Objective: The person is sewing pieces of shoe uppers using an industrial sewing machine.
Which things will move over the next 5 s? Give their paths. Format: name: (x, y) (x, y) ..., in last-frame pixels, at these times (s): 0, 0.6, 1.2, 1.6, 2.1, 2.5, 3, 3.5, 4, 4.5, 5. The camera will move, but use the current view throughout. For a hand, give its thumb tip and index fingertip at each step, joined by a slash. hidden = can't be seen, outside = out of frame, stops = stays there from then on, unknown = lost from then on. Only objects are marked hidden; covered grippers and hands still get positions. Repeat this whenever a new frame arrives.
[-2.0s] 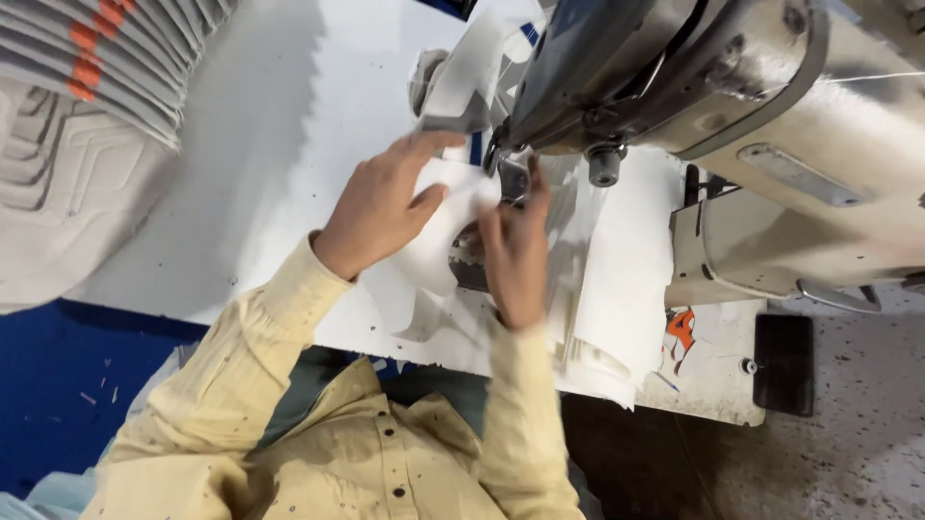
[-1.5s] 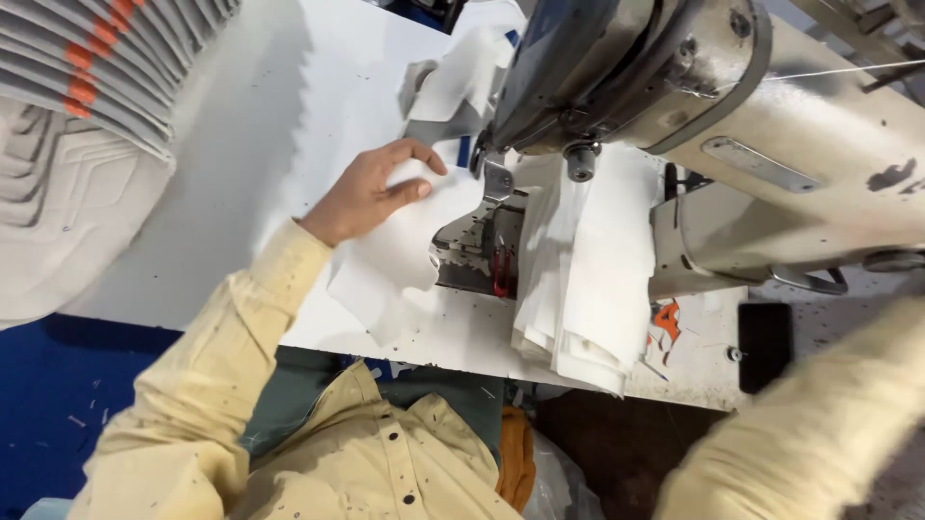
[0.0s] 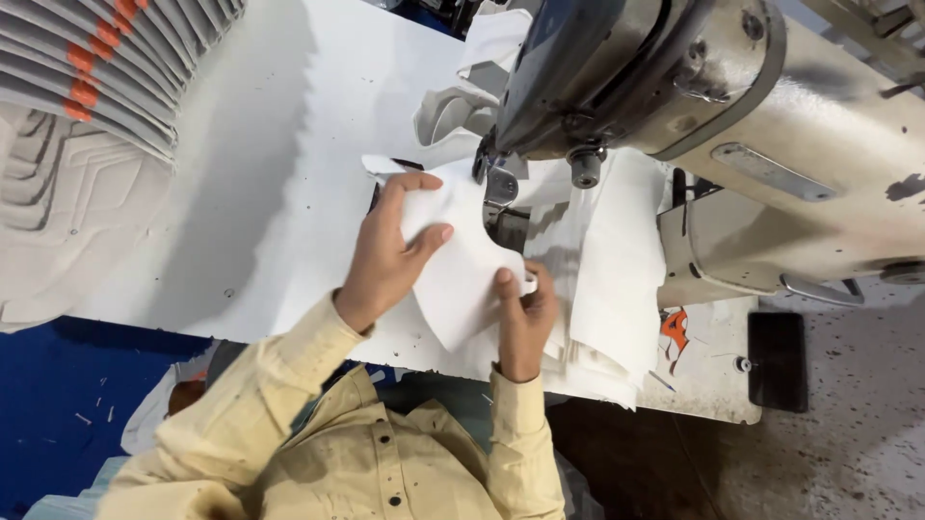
white shoe upper with blue stripes: (434, 156) (466, 287) (465, 291) (469, 272) (444, 250) (426, 234) (423, 220) (438, 201) (431, 197) (408, 212) (402, 183)
white fabric lining piece: (460, 253) (455, 231) (451, 204) (449, 199) (452, 201) (452, 151) (447, 133) (443, 154) (443, 151) (449, 170) (463, 151)
left hand: (455, 226)/(435, 184) (441, 211)/(445, 159) (427, 270)/(447, 248) (448, 277)/(460, 228) (445, 288)/(475, 258) (444, 204)/(457, 191) (440, 189)/(458, 172) (445, 227)/(465, 205) (461, 226)/(475, 202) (495, 251)/(501, 221) (466, 226)/(477, 190)
right hand: (503, 270)/(504, 269) (487, 275)/(500, 263) (489, 252)/(469, 278) (507, 243)/(472, 241) (488, 251)/(468, 264) (461, 209)/(423, 205) (472, 188)/(439, 187) (442, 239)/(444, 215) (468, 238)/(464, 221) (512, 236)/(522, 222) (475, 208)/(499, 205)

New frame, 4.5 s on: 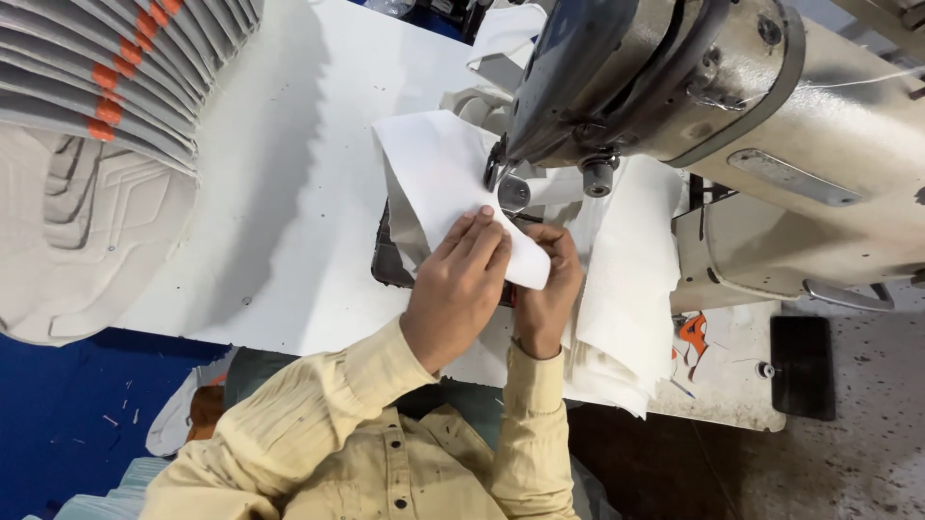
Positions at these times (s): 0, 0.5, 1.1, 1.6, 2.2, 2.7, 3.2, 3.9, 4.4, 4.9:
white shoe upper with blue stripes: (409, 224) (403, 196) (400, 199) (417, 161) (419, 196) (436, 199) (459, 199) (484, 181) (454, 140) (484, 127)
white fabric lining piece: (451, 181) (464, 162) (458, 158) (469, 138) (441, 157) (443, 145) (453, 137) (494, 126) hidden hidden
left hand: (497, 264)/(503, 233) (468, 239)/(479, 202) (461, 246)/(467, 224) (461, 203)/(466, 194) (469, 233)/(476, 207) (475, 239)/(478, 214) (479, 245)/(462, 192) (460, 214)/(432, 167) (424, 187)/(424, 186) (207, 376)/(205, 405)
right hand: (516, 247)/(526, 233) (478, 220)/(502, 216) (437, 249)/(436, 242) (446, 216)/(439, 209) (468, 241)/(476, 222) (770, 329)/(837, 297) unknown

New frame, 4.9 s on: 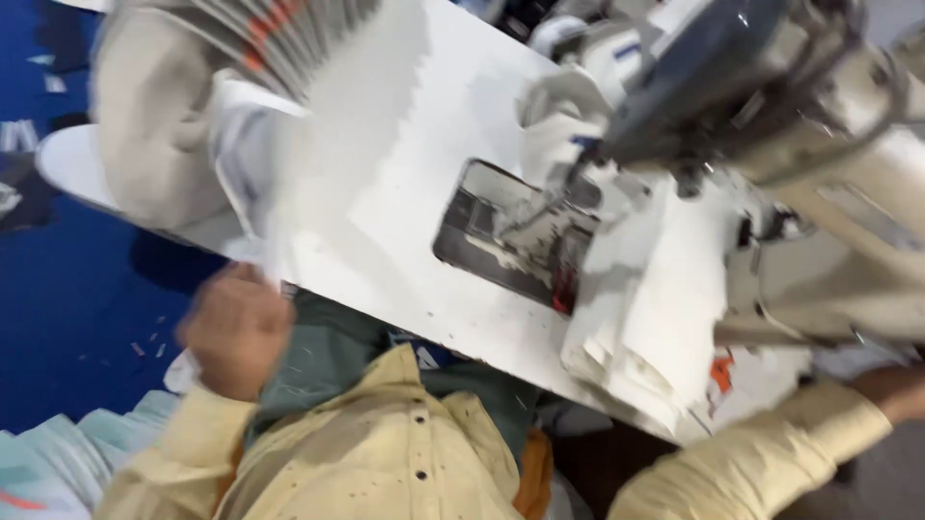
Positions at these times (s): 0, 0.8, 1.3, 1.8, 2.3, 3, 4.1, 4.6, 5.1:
white shoe upper with blue stripes: (253, 166) (413, 186) (413, 186) (413, 186) (413, 186) (417, 169) (465, 137) (528, 75) (525, 68)
white fabric lining piece: hidden (759, 284) (763, 234) (429, 362) (407, 315) (404, 284) (462, 240) (488, 181) (473, 192)
left hand: (277, 285)/(274, 309) (720, 284)/(704, 279) (754, 255)/(744, 252) (433, 312)/(422, 290) (409, 278)/(408, 275) (399, 248)/(396, 240) (460, 214)/(462, 164) (503, 150)/(519, 102) (507, 148)/(512, 137)
right hand: outside (697, 312)/(698, 300) (709, 285)/(736, 259) (809, 316)/(825, 311) (595, 325)/(598, 290) (434, 262)/(435, 226) (493, 208)/(501, 190) (557, 196)/(584, 166) unknown

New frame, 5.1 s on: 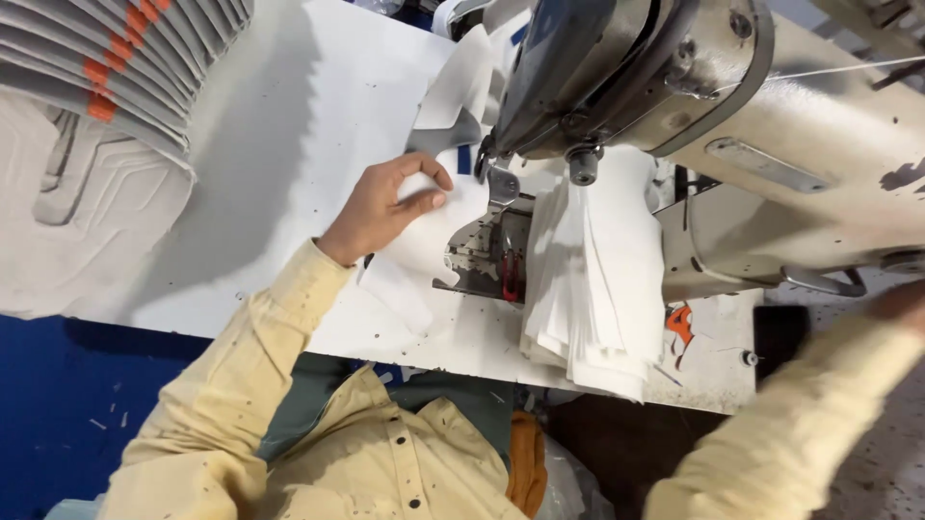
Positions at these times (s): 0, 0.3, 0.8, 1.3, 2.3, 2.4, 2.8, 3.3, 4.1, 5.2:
white shoe upper with blue stripes: (455, 116) (462, 124) (463, 129) (443, 131) (448, 136) (449, 140) (454, 140) (450, 134) (421, 244) (432, 211)
white fabric lining piece: (419, 246) (407, 256) (407, 250) (435, 245) (452, 211) (455, 215) (450, 210) (447, 211) (457, 163) (447, 155)
left hand: (447, 199)/(450, 188) (446, 202)/(445, 192) (448, 198)/(447, 187) (452, 213)/(435, 193) (461, 298)/(477, 245) (459, 309)/(482, 260) (443, 275)/(448, 253) (455, 293)/(479, 264) (452, 212)/(463, 196) (446, 224)/(466, 208)

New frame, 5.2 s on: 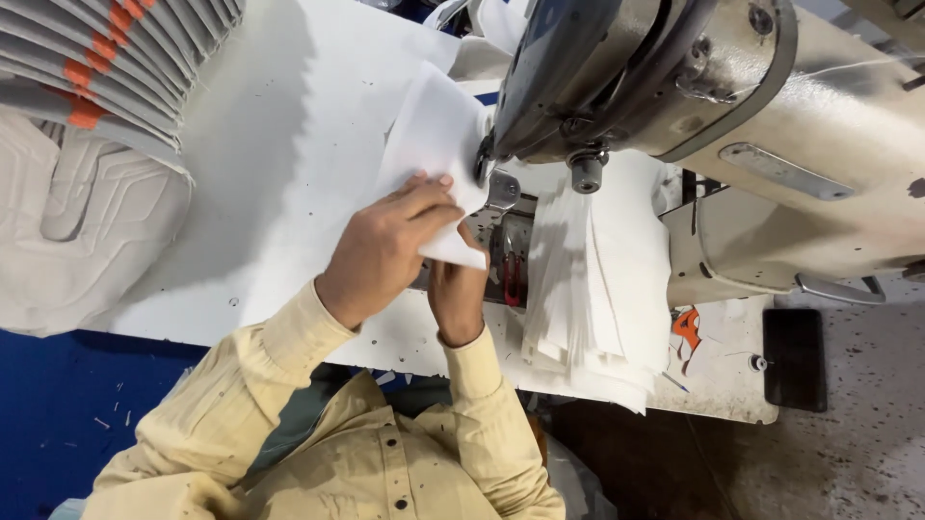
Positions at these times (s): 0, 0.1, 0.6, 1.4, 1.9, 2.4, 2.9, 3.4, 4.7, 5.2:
white shoe upper with blue stripes: (426, 209) (426, 212) (394, 216) (406, 210) (422, 182) (403, 186) (407, 155) (410, 181) (439, 155) (421, 129)
white fabric lining piece: (437, 152) (437, 151) (425, 178) (453, 176) (465, 145) (458, 155) (462, 123) (433, 141) (474, 101) hidden
left hand: (435, 228)/(457, 211) (436, 224)/(455, 205) (445, 279)/(450, 247) (476, 253)/(480, 220) (452, 206)/(463, 185) (454, 227)/(460, 212) (458, 204)/(461, 192) (446, 255)/(464, 215) (434, 195)/(395, 131) (358, 231)/(357, 215)
right hand: (437, 231)/(437, 207) (435, 225)/(436, 204) (461, 275)/(466, 259) (489, 244)/(501, 235) (452, 249)/(459, 228) (442, 240)/(447, 213) (445, 214)/(434, 199) (468, 231)/(489, 229) unknown

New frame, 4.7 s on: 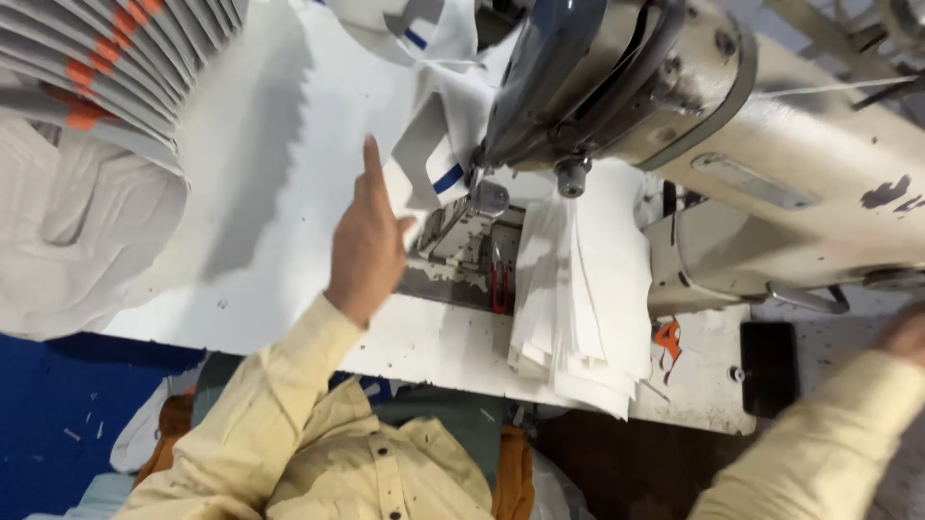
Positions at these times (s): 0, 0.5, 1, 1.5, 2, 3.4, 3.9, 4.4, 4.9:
white shoe upper with blue stripes: (429, 162) (412, 138) stops
white shoe upper with blue stripes: hidden hidden (277, 255) (340, 237) (340, 237) (325, 240) (372, 184) (419, 109) (419, 102)
white fabric lining piece: hidden hidden hidden (617, 284) (545, 377) (341, 347) (389, 297) (399, 237) (366, 248)
left hand: (424, 200)/(388, 138) (349, 234)/(348, 219) (306, 358)/(308, 345) (624, 351)/(619, 345) (502, 349)/(505, 343) (332, 331)/(324, 313) (378, 275)/(367, 225) (411, 193)/(412, 142) (409, 191)/(412, 181)

